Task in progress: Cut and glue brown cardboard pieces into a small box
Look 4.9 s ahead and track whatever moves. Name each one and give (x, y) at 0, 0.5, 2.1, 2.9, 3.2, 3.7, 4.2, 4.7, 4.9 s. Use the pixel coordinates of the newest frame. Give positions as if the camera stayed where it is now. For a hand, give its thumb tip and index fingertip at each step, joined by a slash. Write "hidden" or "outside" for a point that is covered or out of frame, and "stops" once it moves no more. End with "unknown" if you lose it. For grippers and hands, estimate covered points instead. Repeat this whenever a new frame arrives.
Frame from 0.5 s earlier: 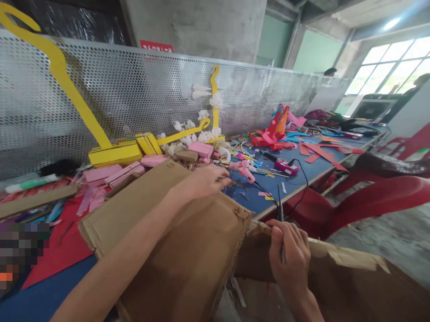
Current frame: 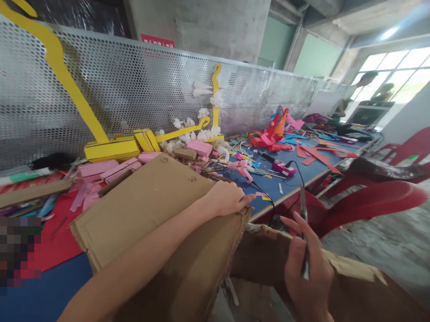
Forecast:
square brown cardboard sheet: (163, 234) (158, 231) (147, 230) (241, 76) (129, 201) (134, 210) (135, 205) (122, 209) (127, 209)
large brown cardboard piece: (329, 284) (329, 284) (253, 289) outside hidden hidden hidden hidden hidden
metal craft knife: (304, 234) (271, 273) (302, 280) (307, 231) (150, 211) (215, 204) (222, 201) stops
left hand: (256, 198)/(237, 204) (250, 190)/(234, 197) (235, 174)/(221, 181) unknown
right hand: (293, 239)/(295, 215) (266, 268)/(261, 252) (291, 287)/(278, 265) (259, 190)/(260, 175) (163, 232)/(131, 231) (205, 219)/(200, 199) unknown

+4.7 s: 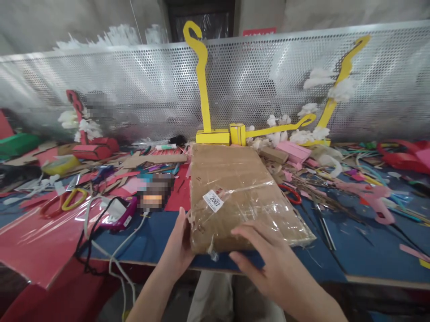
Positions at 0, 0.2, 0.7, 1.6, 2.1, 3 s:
clear packing tape with white label: (239, 213) (240, 213) (241, 216) (241, 212) (237, 216) (244, 197)
left hand: (188, 208)/(206, 205) (192, 226)/(205, 219) (211, 255)/(207, 227) (207, 246)/(206, 231) (209, 248)/(209, 237) (208, 246)/(207, 238)
right hand: (236, 252)/(233, 235) (203, 270)/(215, 244) (218, 248)/(224, 255) (207, 256)/(218, 244) (211, 236)/(225, 246) (255, 191)/(255, 202)

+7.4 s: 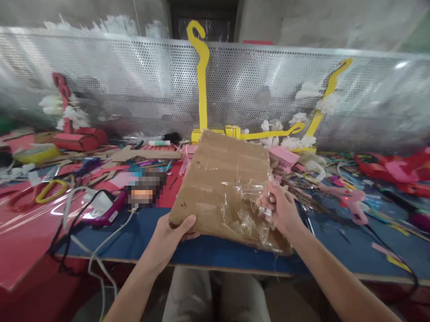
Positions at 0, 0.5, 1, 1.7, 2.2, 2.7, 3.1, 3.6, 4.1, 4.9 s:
square brown cardboard sheet: (228, 190) (224, 190) (227, 193) (225, 193) (223, 192) (220, 194) (219, 195) (224, 195) stops
clear packing tape with white label: (259, 213) (243, 223) (244, 228) (249, 229) (250, 218) (246, 213) (252, 212) (251, 214) (252, 221) (252, 221)
left hand: (194, 219)/(195, 213) (192, 218)/(187, 206) (193, 216)/(188, 206) (228, 221)/(222, 211) (227, 225)/(217, 212) (229, 229)/(214, 215) (221, 227)/(210, 216) (205, 229)/(224, 229) (200, 240)/(222, 234) (235, 289)/(243, 289)
right hand: (267, 180)/(273, 199) (230, 240)/(228, 216) (222, 242)/(237, 238) (229, 229)/(246, 238) (235, 217)/(254, 228) (244, 192)/(245, 204) (274, 186)/(273, 178) (256, 245)/(258, 221) (225, 303)/(216, 294) (311, 252)/(299, 241)

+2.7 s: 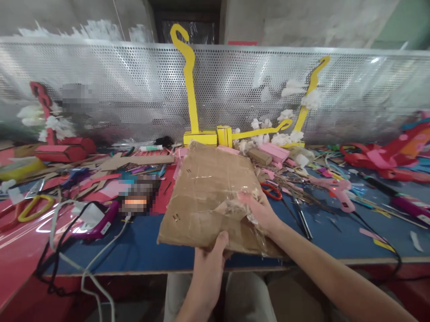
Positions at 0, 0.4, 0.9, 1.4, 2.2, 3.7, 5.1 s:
square brown cardboard sheet: (216, 195) (215, 197) (220, 196) (221, 196) (221, 196) (218, 193) (203, 205)
clear packing tape with white label: (242, 212) (247, 211) (247, 213) (248, 220) (248, 220) (244, 214) (236, 226)
left hand: (227, 230)/(211, 217) (218, 228)/(207, 218) (202, 232)/(222, 230) (198, 243)/(220, 235) (234, 290)/(242, 289) (242, 250)/(250, 238) (245, 252)/(247, 263)
right hand: (239, 192)/(241, 203) (267, 184)/(266, 177) (254, 244)/(255, 219) (226, 304)/(216, 296) (306, 246)/(295, 236) (263, 237)/(263, 244) (252, 267)/(263, 276)

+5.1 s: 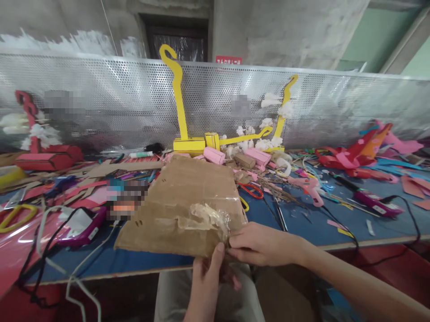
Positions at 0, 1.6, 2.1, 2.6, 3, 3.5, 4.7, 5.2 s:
square brown cardboard sheet: (188, 204) (189, 217) (190, 214) (200, 211) stops
clear packing tape with white label: (215, 219) (283, 134) (252, 174) (244, 198) (236, 193) (221, 205) (231, 200) (242, 239)
left hand: (224, 242)/(228, 255) (211, 262)/(200, 268) (213, 263)/(207, 284) (217, 265)/(226, 269) (227, 197)/(231, 191) (208, 197)/(229, 197) (233, 206)/(232, 198) (241, 235)/(235, 231)
right hand: (231, 256)/(241, 264) (303, 128)/(292, 136) (269, 178)/(266, 184) (263, 193)/(259, 198) (256, 195)/(251, 200) (242, 200)/(238, 180) (239, 213)/(237, 208) (227, 264)/(223, 212)

